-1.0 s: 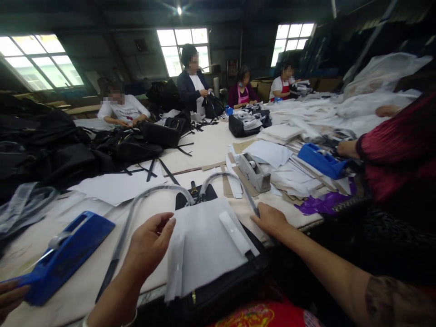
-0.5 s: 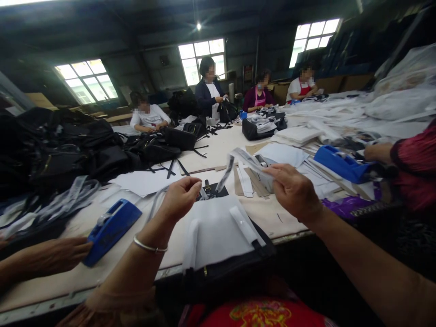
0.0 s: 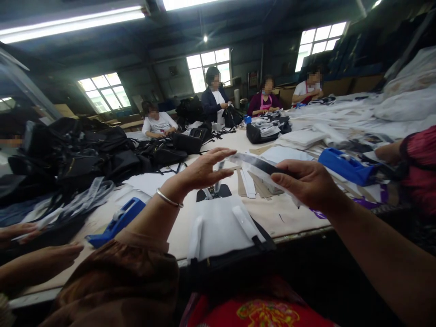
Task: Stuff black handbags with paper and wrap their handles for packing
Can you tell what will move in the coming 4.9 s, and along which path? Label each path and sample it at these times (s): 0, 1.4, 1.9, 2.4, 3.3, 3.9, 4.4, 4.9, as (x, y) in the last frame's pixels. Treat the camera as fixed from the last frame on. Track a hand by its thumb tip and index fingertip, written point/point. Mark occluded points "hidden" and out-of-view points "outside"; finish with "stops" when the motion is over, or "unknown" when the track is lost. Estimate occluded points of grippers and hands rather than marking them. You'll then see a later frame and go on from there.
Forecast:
black handbag with white foam sheet: (223, 234) (223, 234) (223, 234) (216, 229) (220, 233) (222, 235) (220, 232) (215, 227)
black strap in translucent wrap: (244, 160) (223, 137) (244, 150) (237, 154) (230, 140) (236, 133) (235, 129) (230, 132)
left hand: (234, 175)/(239, 154) (216, 130)/(217, 133) (241, 153)/(250, 151) (228, 155)/(236, 152) (223, 143)/(229, 137) (220, 135)/(224, 134) (219, 132)/(222, 128) (216, 131)/(223, 130)
right hand: (271, 176)/(271, 179) (272, 170)/(257, 180) unknown

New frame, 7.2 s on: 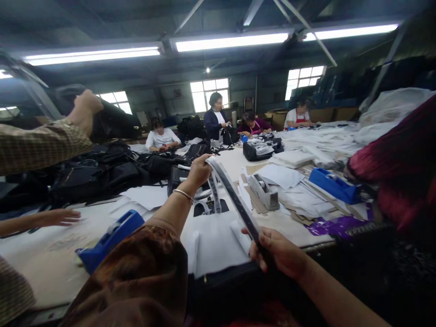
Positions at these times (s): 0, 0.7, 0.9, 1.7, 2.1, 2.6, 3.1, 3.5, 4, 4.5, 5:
black strap in translucent wrap: (222, 176) (211, 207) (196, 211) (221, 228) (220, 225) (216, 223) (229, 221) (216, 223) (226, 224) (221, 226) (222, 228)
right hand: (260, 232)/(244, 234) (223, 244)/(222, 255) (230, 251)/(231, 262) (236, 260)/(234, 268) (233, 249)/(233, 258) (228, 263)/(234, 273) (234, 247)/(238, 259) (232, 266)/(233, 277) (229, 249)/(234, 257) (236, 257)/(236, 267) (232, 261)/(234, 265)

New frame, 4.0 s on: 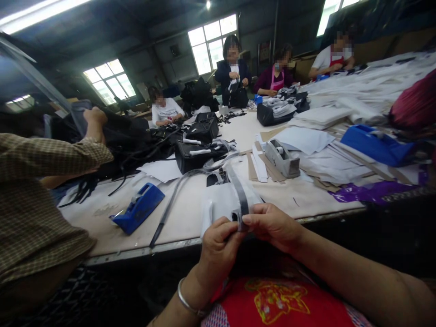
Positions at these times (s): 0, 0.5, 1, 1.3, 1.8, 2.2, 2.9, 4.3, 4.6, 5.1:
black handbag with white foam sheet: (230, 209) (230, 209) (230, 209) (230, 209) (230, 209) (230, 209) (230, 209) (238, 194) (236, 206) (209, 225)
black strap in translucent wrap: (238, 195) (233, 197) (234, 199) (235, 196) (233, 190) (230, 188) (229, 182) (231, 185) (230, 190) (233, 207)
left hand: (245, 231)/(248, 232) (246, 219)/(238, 231) (239, 220)/(239, 229) (240, 226)/(247, 226) (242, 199)/(241, 211) (239, 205)/(240, 212) (231, 191)/(232, 197) (233, 192)/(234, 196) (232, 198)/(233, 202) (237, 221)/(240, 230)
right hand: (243, 220)/(248, 227) (250, 227)/(250, 235) (246, 230)/(248, 234) (242, 210)/(244, 217) (245, 211)/(245, 215) (231, 195)/(242, 201) (231, 184)/(239, 192) (256, 202)/(260, 208) (260, 224)/(266, 226) (243, 228)/(247, 234)

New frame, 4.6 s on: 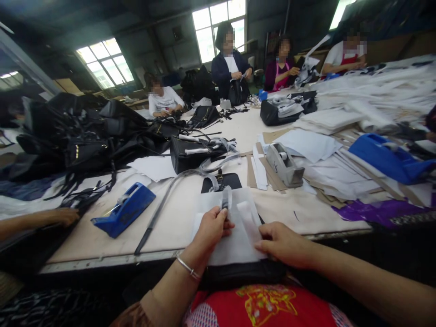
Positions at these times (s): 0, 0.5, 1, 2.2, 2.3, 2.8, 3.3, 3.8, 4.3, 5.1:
black handbag with white foam sheet: (232, 234) (213, 243) (211, 243) (217, 233) (217, 233) (217, 231) (216, 233) (216, 234) (217, 234) (220, 233)
black strap in translucent wrap: (226, 201) (227, 224) (226, 228) (229, 209) stops
brown cardboard strip: hidden hidden hidden hidden hidden (262, 158) (268, 169) (264, 184) (264, 189) (257, 202)
left hand: (228, 210)/(229, 215) (232, 241)/(234, 251) (233, 249)/(236, 260) (243, 238)/(248, 242) (242, 238)/(248, 241) stops
right hand: (257, 246)/(264, 250) (238, 253)/(242, 258) (231, 252)/(243, 252) (255, 226)/(254, 228) (263, 192)/(261, 191) (260, 178)/(265, 180) (277, 190)/(278, 192) (258, 188)/(262, 183) (265, 184)/(266, 189) (269, 205)/(270, 206)

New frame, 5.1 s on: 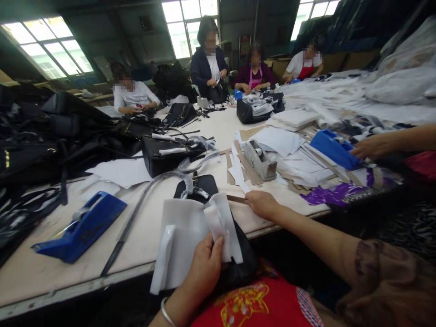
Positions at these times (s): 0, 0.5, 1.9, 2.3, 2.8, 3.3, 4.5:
black handbag with white foam sheet: (201, 236) (204, 232) (195, 236) (192, 239) (191, 238) (190, 238) (195, 239)
black strap in translucent wrap: (208, 209) (212, 213) (207, 218) (208, 217) (205, 218) (205, 227) (207, 225)
brown cardboard strip: (237, 199) (240, 223) (204, 235) (200, 232) (201, 231) (205, 242) (204, 241)
left hand: (223, 236)/(227, 238) (222, 234)/(225, 235) (222, 242)/(222, 255) (218, 242)/(222, 251) (223, 239)/(226, 245) (204, 242)/(206, 255) (223, 238)/(224, 244)
right hand: (248, 200)/(250, 201) (251, 219)/(254, 226) (224, 230)/(229, 235) (215, 248)/(214, 245) (213, 242)/(212, 238) (214, 240)/(211, 241) (227, 254)/(219, 247)

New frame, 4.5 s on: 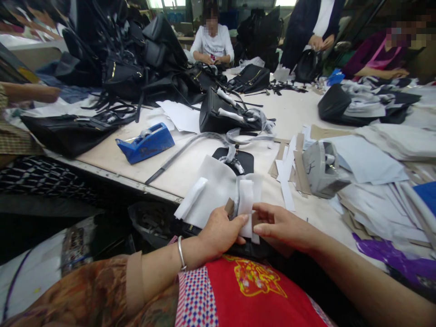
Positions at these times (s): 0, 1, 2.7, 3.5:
brown cardboard strip: (230, 207) (230, 209) (238, 214) (234, 213)
right hand: (252, 231)/(243, 220) (255, 227)/(251, 231) unknown

